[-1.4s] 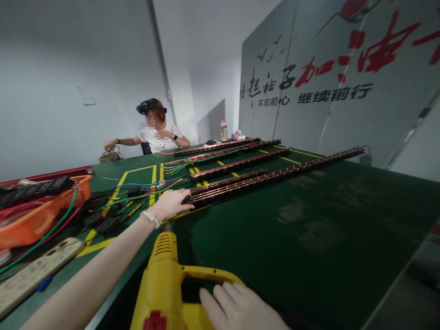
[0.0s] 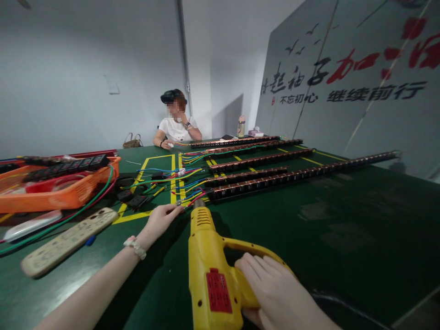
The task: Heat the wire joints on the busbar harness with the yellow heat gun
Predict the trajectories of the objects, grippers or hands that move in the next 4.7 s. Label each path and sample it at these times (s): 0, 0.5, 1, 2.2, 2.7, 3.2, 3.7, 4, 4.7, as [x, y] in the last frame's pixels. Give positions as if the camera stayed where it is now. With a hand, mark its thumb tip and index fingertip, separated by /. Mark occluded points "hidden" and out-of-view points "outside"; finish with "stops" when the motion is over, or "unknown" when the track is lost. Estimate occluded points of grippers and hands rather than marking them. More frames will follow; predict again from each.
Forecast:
yellow heat gun: [212, 264] [214, 263] [214, 262] [208, 250] [208, 238] [213, 234] [216, 233] stops
long black and copper busbar with colored wires: [291, 178] [290, 177] [283, 179] [278, 178] stops
left hand: [184, 208]/[182, 214] [185, 213]/[182, 222] [168, 217]/[168, 226] [169, 200]/[169, 206] [169, 203]/[165, 213] [169, 203]/[166, 212] [169, 201]/[170, 210] stops
right hand: [248, 302]/[233, 273] [253, 302]/[235, 270] [241, 310]/[238, 276] [185, 206]/[201, 230] [198, 200]/[207, 220] [195, 202]/[204, 216] [204, 199]/[209, 209] [204, 200]/[212, 211] [206, 197]/[213, 211]

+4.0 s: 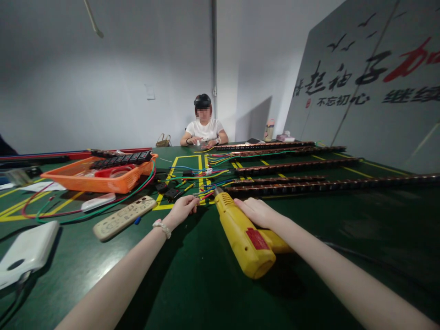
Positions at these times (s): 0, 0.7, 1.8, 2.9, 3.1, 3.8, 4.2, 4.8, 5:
yellow heat gun: [243, 234] [244, 232] [232, 237] [240, 237] [241, 237] [237, 235] [225, 240] [232, 236] [240, 232]
right hand: [234, 200]/[240, 213] [236, 198]/[241, 213] [230, 206]/[230, 211] [248, 228]/[241, 229] [250, 223]/[245, 223] [245, 217]/[242, 219] [232, 222]/[230, 223] [240, 219]/[237, 219] [248, 215]/[245, 216]

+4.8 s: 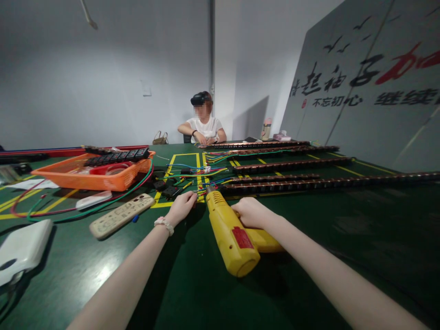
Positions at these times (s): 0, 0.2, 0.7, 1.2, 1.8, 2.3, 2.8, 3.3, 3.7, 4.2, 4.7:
yellow heat gun: [231, 233] [239, 229] [240, 230] [228, 239] [229, 235] [238, 229] [226, 241] [222, 241] [239, 229] [239, 230] [227, 244]
right hand: [239, 217]/[236, 217] [247, 212]/[243, 214] [246, 212]/[243, 214] [234, 221]/[231, 221] [239, 220]/[234, 219] [247, 215]/[242, 216] [234, 223]/[232, 223] [231, 226]/[229, 224] [247, 214]/[244, 215] [247, 214]/[243, 216] [235, 227]/[232, 224]

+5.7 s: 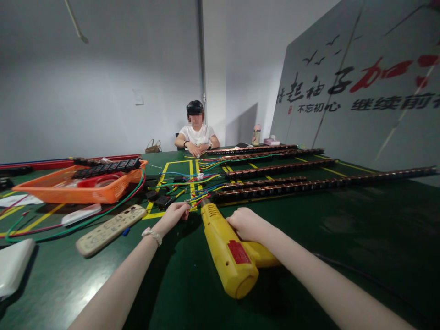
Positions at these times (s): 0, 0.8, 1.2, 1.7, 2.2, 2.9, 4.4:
yellow heat gun: [227, 247] [232, 236] [234, 236] [221, 250] [220, 247] [230, 236] [231, 235]
right hand: [234, 229]/[231, 228] [239, 220]/[237, 222] [238, 220]/[237, 220] [228, 229]/[224, 228] [229, 227]/[225, 226] [238, 219]/[233, 219] [240, 220]/[237, 220]

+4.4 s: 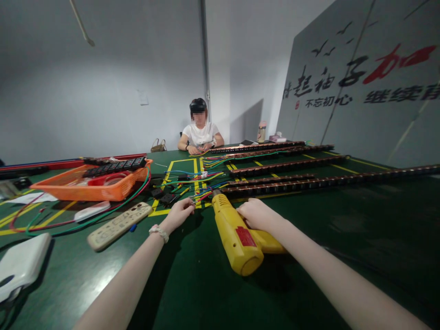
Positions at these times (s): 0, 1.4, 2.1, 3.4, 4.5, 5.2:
yellow heat gun: [235, 233] [231, 234] [230, 242] [223, 249] stops
right hand: [245, 218]/[241, 218] [241, 218]/[236, 216] [236, 223]/[232, 221] [231, 229]/[227, 225] stops

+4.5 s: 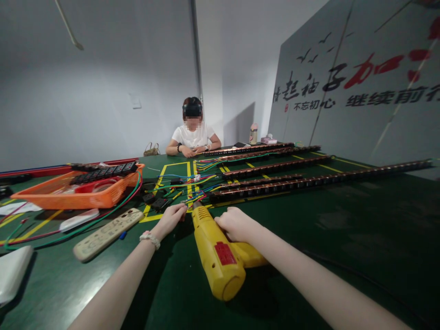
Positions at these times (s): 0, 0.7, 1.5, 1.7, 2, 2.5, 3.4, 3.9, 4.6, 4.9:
yellow heat gun: [216, 250] [215, 249] [225, 238] [220, 246] [214, 253] [216, 248] [225, 241] [219, 250] [225, 237] [225, 236]
left hand: [187, 206]/[183, 217] [188, 208]/[185, 217] [188, 208]/[184, 219] [188, 207]/[184, 218] [188, 208]/[185, 217] [188, 208]/[184, 217] [189, 208]/[187, 216] [190, 209]/[190, 212] [190, 206]/[191, 206] [190, 206]/[190, 208]
right hand: [223, 231]/[219, 226] [224, 231]/[221, 226] [234, 220]/[230, 218] [227, 228]/[223, 224] [222, 233]/[218, 228] [225, 230]/[221, 226] [231, 224]/[228, 223] [224, 231]/[222, 228] [232, 220]/[230, 219] [231, 220]/[229, 220]

